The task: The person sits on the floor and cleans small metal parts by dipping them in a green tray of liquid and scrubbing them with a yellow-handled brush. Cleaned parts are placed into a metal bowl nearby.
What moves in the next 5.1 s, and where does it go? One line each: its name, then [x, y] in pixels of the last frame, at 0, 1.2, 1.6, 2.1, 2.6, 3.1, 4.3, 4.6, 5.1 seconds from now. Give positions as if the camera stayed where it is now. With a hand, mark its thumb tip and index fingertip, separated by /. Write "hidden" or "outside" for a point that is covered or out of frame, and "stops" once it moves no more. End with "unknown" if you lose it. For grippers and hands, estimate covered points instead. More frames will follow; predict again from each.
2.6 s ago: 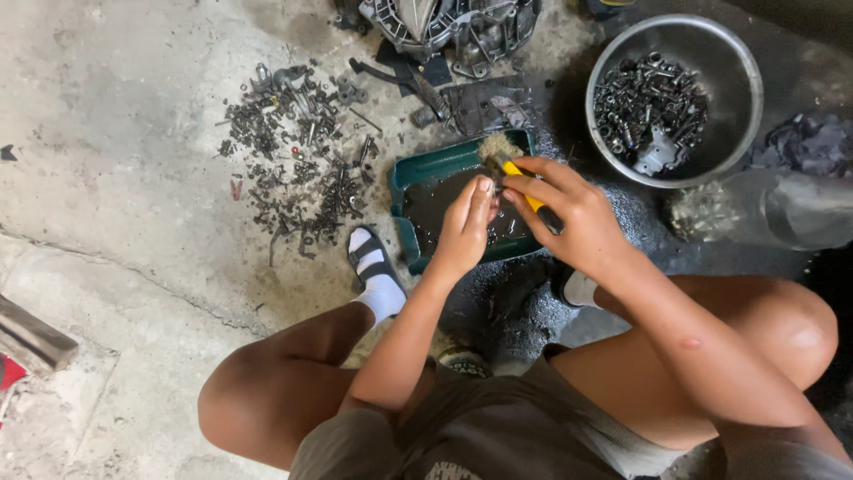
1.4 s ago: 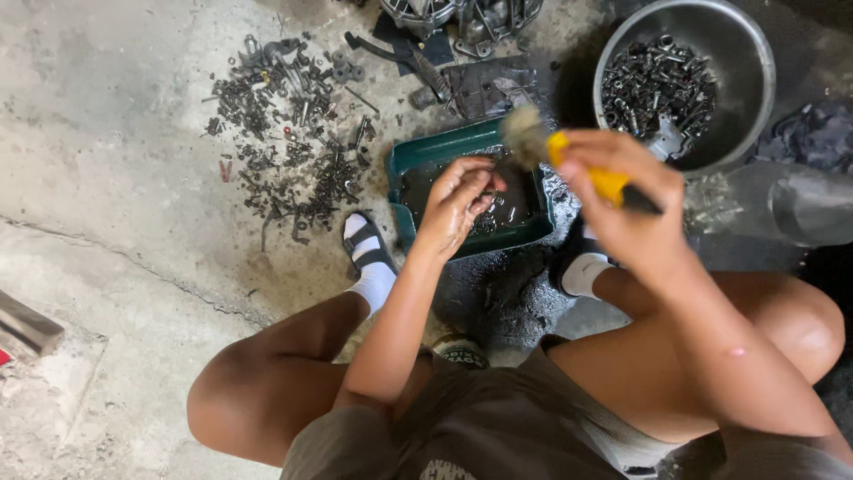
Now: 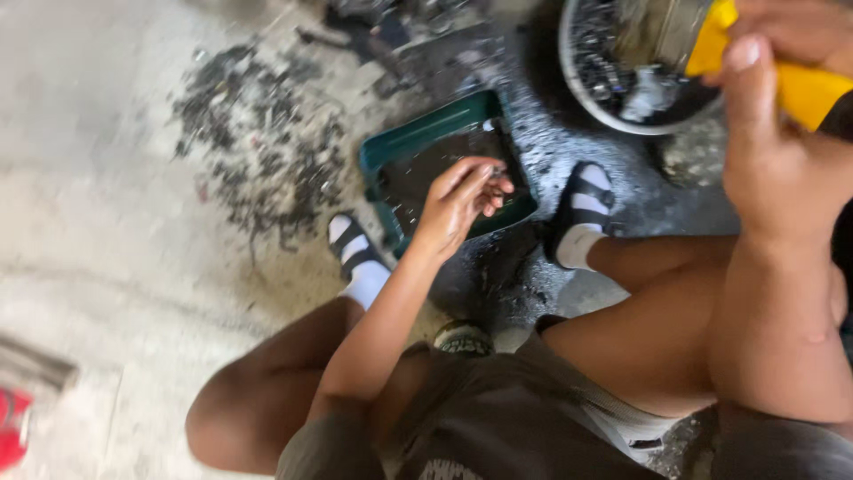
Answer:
yellow-handled brush: [740, 56] [535, 146] [760, 38] [730, 90] [713, 119] [746, 176] [496, 159] [503, 139] [537, 142]
handful of small metal bolts and nuts: [496, 176] [449, 165] [435, 214] [475, 157] [466, 207] [473, 193] [453, 165] [443, 158] [422, 174]
left hand: [484, 171]/[498, 166] [440, 156]/[449, 154] [443, 204]/[438, 204] [488, 155]/[485, 146] [465, 209]/[468, 192] [476, 191]/[474, 174] [443, 150]/[459, 145] [432, 155]/[451, 149] [408, 157]/[428, 170]
right hand: [744, 81]/[737, 64] [533, 171]/[528, 159] [766, 50]/[760, 47] unknown

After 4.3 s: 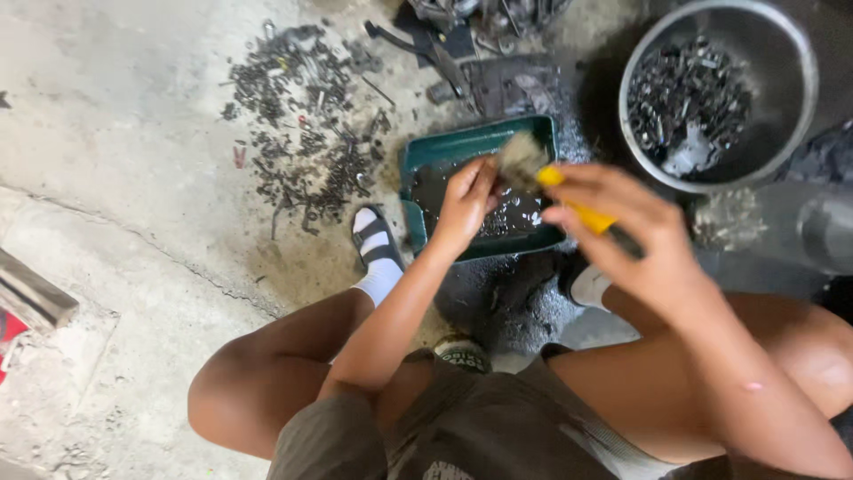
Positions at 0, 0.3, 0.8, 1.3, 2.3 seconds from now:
yellow-handled brush: [562, 188] [575, 171] [608, 180] [570, 220] [693, 135]
handful of small metal bolts and nuts: [497, 184] [492, 176] [475, 187] [474, 197] [487, 188]
left hand: [492, 168]/[507, 166] [483, 171]/[501, 169] [467, 169]/[481, 184] [460, 170]/[475, 184] [484, 181]/[486, 187]
right hand: [563, 221]/[551, 199] [562, 192]/[555, 177] [595, 179]/[600, 174] [561, 215]/[561, 211] [720, 129]/[725, 132]

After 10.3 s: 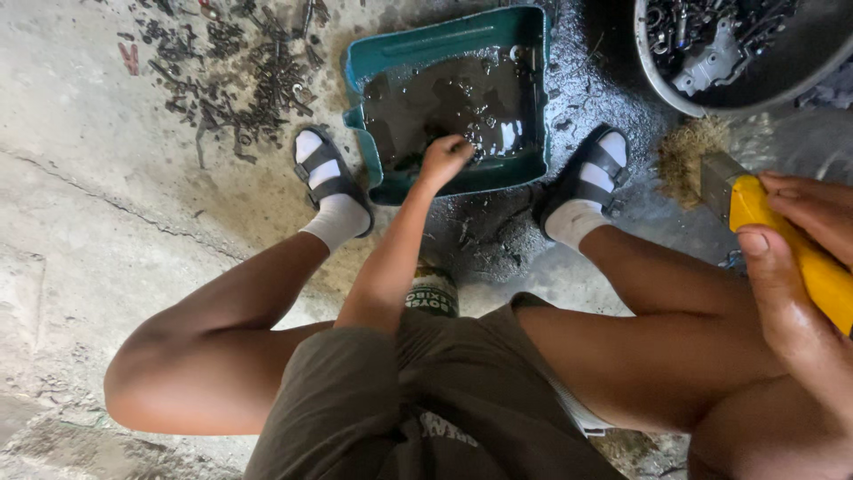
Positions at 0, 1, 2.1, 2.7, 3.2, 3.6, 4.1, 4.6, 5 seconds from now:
yellow-handled brush: [762, 213] [754, 216] [742, 215] [650, 142] [618, 91] [589, 122] [596, 163] [683, 122] [683, 170]
handful of small metal bolts and nuts: [461, 147] [450, 159] [438, 167] [465, 117] [463, 59] [457, 85] [469, 91] [477, 62] [488, 68]
left hand: [476, 145]/[473, 144] [463, 164]/[452, 153] [449, 166]/[437, 162] [466, 97]/[474, 96] [457, 49]/[473, 77] [453, 35]/[468, 78] [468, 25]/[471, 69] [478, 15]/[463, 88] [502, 59]/[509, 53]
right hand: [749, 240]/[775, 211] [726, 219]/[757, 195] [714, 218]/[741, 189] [642, 123]/[637, 104] [552, 99]/[574, 49] [533, 111]/[554, 65] [536, 141]/[558, 105] [592, 91]/[623, 46] [601, 129]/[650, 101]

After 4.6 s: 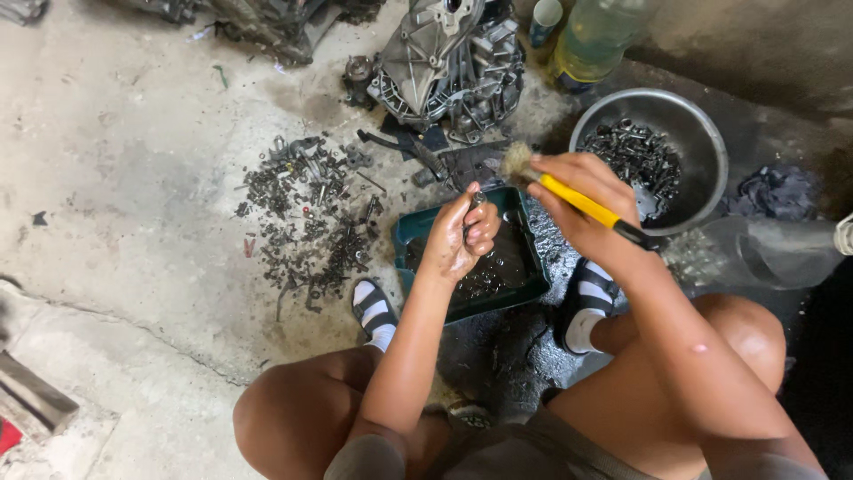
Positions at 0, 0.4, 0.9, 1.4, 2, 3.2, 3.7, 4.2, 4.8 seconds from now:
yellow-handled brush: [570, 195] [572, 205] [569, 204] [578, 188] [628, 171] [544, 218] [577, 196] [531, 225] [522, 212]
handful of small metal bolts and nuts: [476, 205] [482, 203] [490, 197] [485, 221] [492, 219] [489, 203] [491, 196] [480, 206] [490, 205]
left hand: [473, 184]/[471, 219] [488, 197]/[491, 196] [489, 200]/[489, 196] [487, 194]/[498, 212] [492, 204]/[510, 203] [480, 198]/[486, 191] [479, 199]/[487, 190] [470, 187]/[480, 190] [481, 187]/[486, 225]
right hand: [528, 192]/[531, 170] [532, 198]/[543, 179] [534, 198]/[538, 180] [559, 196]/[557, 183] [589, 168]/[597, 155] [524, 216]/[516, 191] [532, 186]/[544, 168] [508, 206]/[505, 191] [499, 215]/[497, 188]

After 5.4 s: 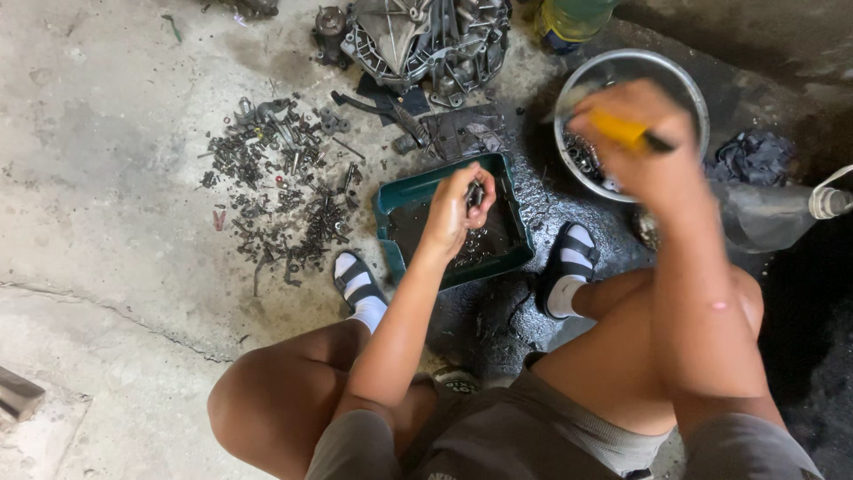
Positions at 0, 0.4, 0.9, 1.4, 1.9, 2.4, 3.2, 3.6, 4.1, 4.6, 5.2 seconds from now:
yellow-handled brush: [613, 128] [710, 93] [546, 184] [538, 206] [536, 186] [565, 167] [549, 165] [605, 129] [650, 128] [554, 175] [557, 176]
handful of small metal bolts and nuts: [475, 195] [485, 185] [476, 176] [470, 179] [489, 180] [487, 168] [482, 164] [475, 189] [492, 173] [463, 162] [493, 169]
left hand: [473, 167]/[488, 189] [480, 172]/[490, 172] [467, 167]/[469, 165] [459, 160]/[468, 160] [482, 165]/[497, 177] [480, 163]/[497, 172] [472, 157]/[487, 178] [469, 162]/[483, 194] [480, 173]/[491, 161] [456, 156]/[473, 165] [474, 166]/[489, 193]
right hand: [581, 129]/[583, 115] [662, 80]/[678, 71] [511, 173]/[510, 153] [505, 183]/[503, 165] [505, 183]/[499, 163] [517, 157]/[523, 138] [515, 160]/[516, 136] [584, 139]/[581, 114] [605, 115]/[616, 101] [529, 166]/[525, 144] [516, 171]/[517, 145]

